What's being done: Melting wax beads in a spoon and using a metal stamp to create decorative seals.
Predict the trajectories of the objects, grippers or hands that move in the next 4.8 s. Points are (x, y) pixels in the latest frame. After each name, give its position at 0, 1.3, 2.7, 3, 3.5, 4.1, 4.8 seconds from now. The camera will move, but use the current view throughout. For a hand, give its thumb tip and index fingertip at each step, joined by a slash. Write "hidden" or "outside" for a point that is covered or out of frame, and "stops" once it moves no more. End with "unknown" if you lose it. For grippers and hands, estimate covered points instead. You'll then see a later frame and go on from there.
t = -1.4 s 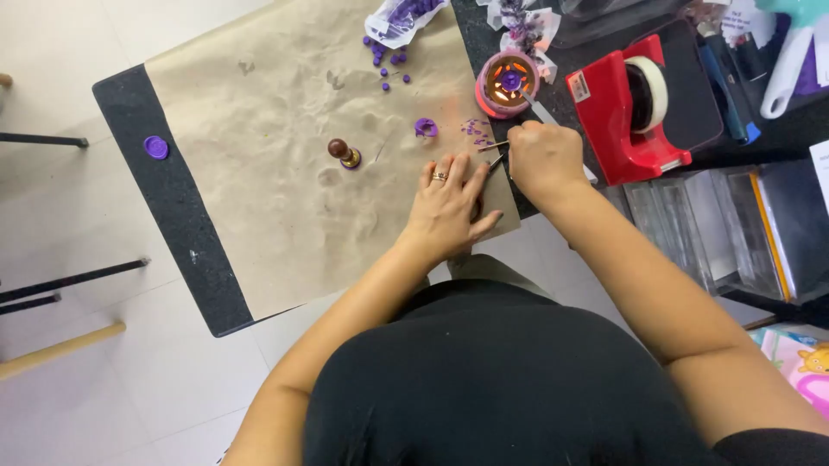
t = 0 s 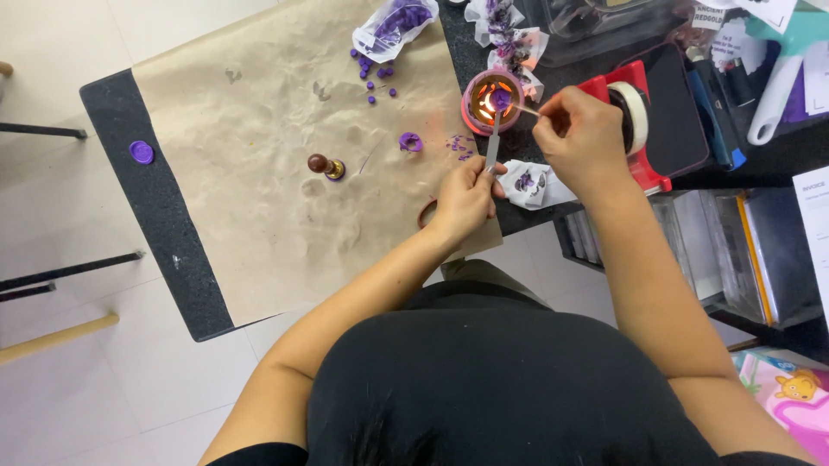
thin wooden stick: (527, 110) (508, 100) stops
left hand: (488, 168)/(504, 171) (481, 167)/(493, 175) (477, 166)/(488, 177) (478, 165)/(489, 175) (477, 166)/(489, 177) stops
right hand: (541, 120)/(540, 116) (524, 102)/(513, 100) (523, 100)/(508, 99) (526, 103)/(516, 104) stops

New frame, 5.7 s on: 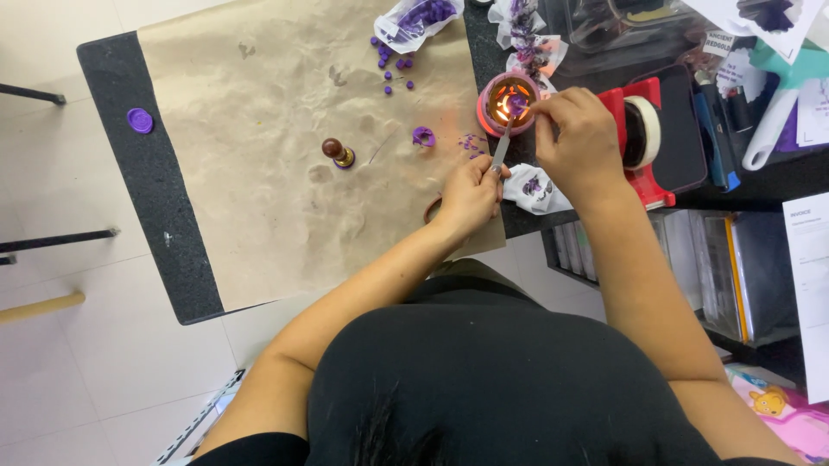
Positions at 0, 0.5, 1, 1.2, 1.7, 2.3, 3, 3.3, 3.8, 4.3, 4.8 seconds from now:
right hand: (542, 111)/(533, 111) (558, 105)/(547, 101) (545, 112)/(535, 110) (539, 112)/(532, 114) (557, 111)/(549, 103) (546, 114)/(535, 113) (562, 104)/(554, 98) (560, 103)/(553, 97) (541, 106)/(533, 107) (543, 107)/(534, 108) (563, 105)/(549, 98)

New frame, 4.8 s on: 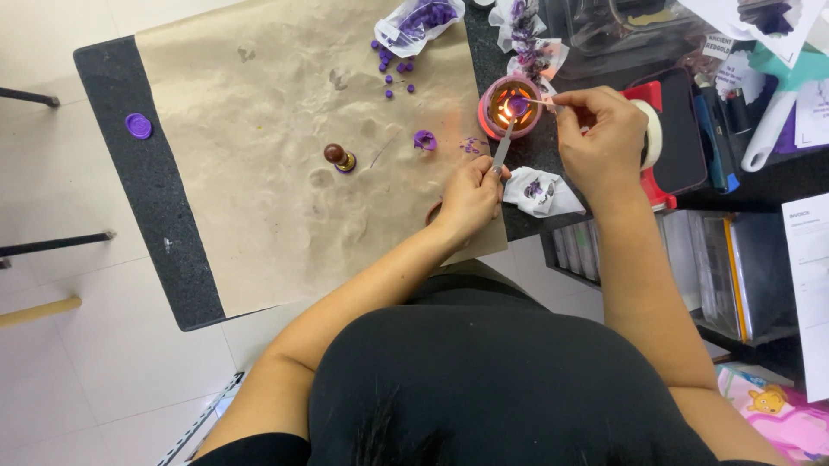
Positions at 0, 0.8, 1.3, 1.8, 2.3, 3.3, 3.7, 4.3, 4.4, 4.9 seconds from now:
right hand: (566, 110)/(552, 103) (547, 110)/(539, 110) (560, 109)/(554, 101) (554, 114)/(542, 107) (544, 118)/(535, 115) (542, 114)/(533, 116) (557, 113)/(546, 107) (559, 108)/(550, 103) (552, 108)/(543, 106) (550, 114)/(542, 110)

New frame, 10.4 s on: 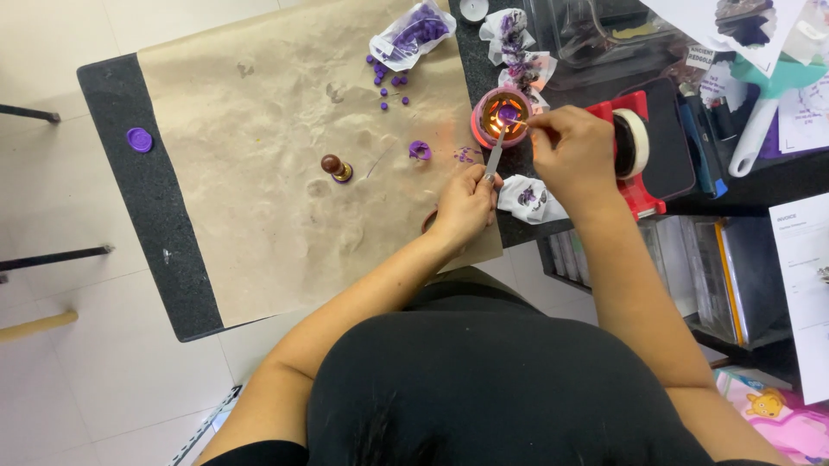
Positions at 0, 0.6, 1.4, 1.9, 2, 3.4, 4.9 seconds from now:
metal wax melting spoon: (497, 149) (497, 150) (497, 149) (496, 150) (497, 148) (493, 162) (340, 233)
thin wooden stick: (519, 123) (529, 123) (525, 128) (532, 129) (528, 124) (542, 192) (527, 202)
left hand: (486, 177)/(502, 185) (487, 176)/(502, 183) (487, 177)/(503, 186) (485, 177)/(501, 184) (486, 177)/(503, 184) (483, 192)/(499, 201) (284, 276)/(277, 269)
right hand: (536, 128)/(527, 126) (543, 131)/(545, 122) (542, 135)/(532, 142) (550, 138)/(539, 142) (544, 134)/(537, 136) (556, 194)/(548, 191) (353, 235)/(351, 238)

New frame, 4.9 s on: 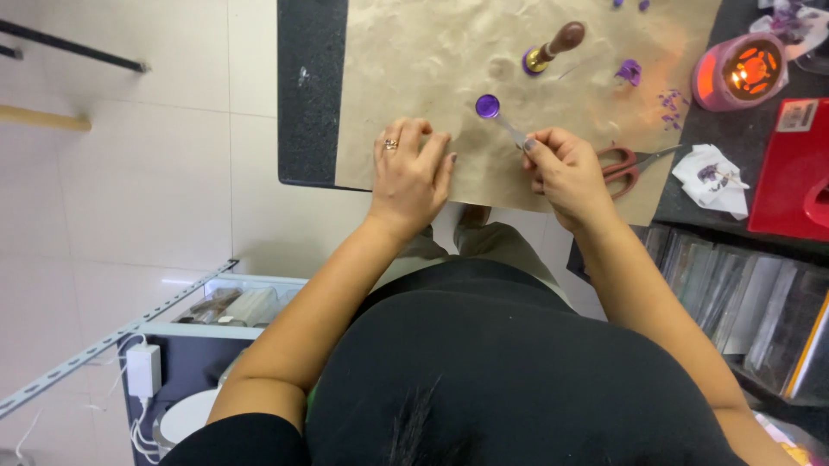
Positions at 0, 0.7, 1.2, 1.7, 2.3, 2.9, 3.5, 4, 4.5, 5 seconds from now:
metal wax melting spoon: (513, 132) (484, 122) stops
left hand: (451, 153)/(444, 141) (473, 186)/(460, 133) (477, 182)/(466, 126) (478, 181)/(466, 127) (480, 180)/(467, 124) (480, 181)/(467, 125) (480, 180)/(467, 124) (483, 179)/(468, 123) (486, 179)/(471, 122) (448, 172)/(430, 157)
right hand: (529, 140)/(520, 143) (505, 134)/(500, 137) (507, 133)/(505, 142) (509, 133)/(507, 142) (509, 133)/(509, 141) (510, 132)/(510, 142) (512, 133)/(511, 139) stops

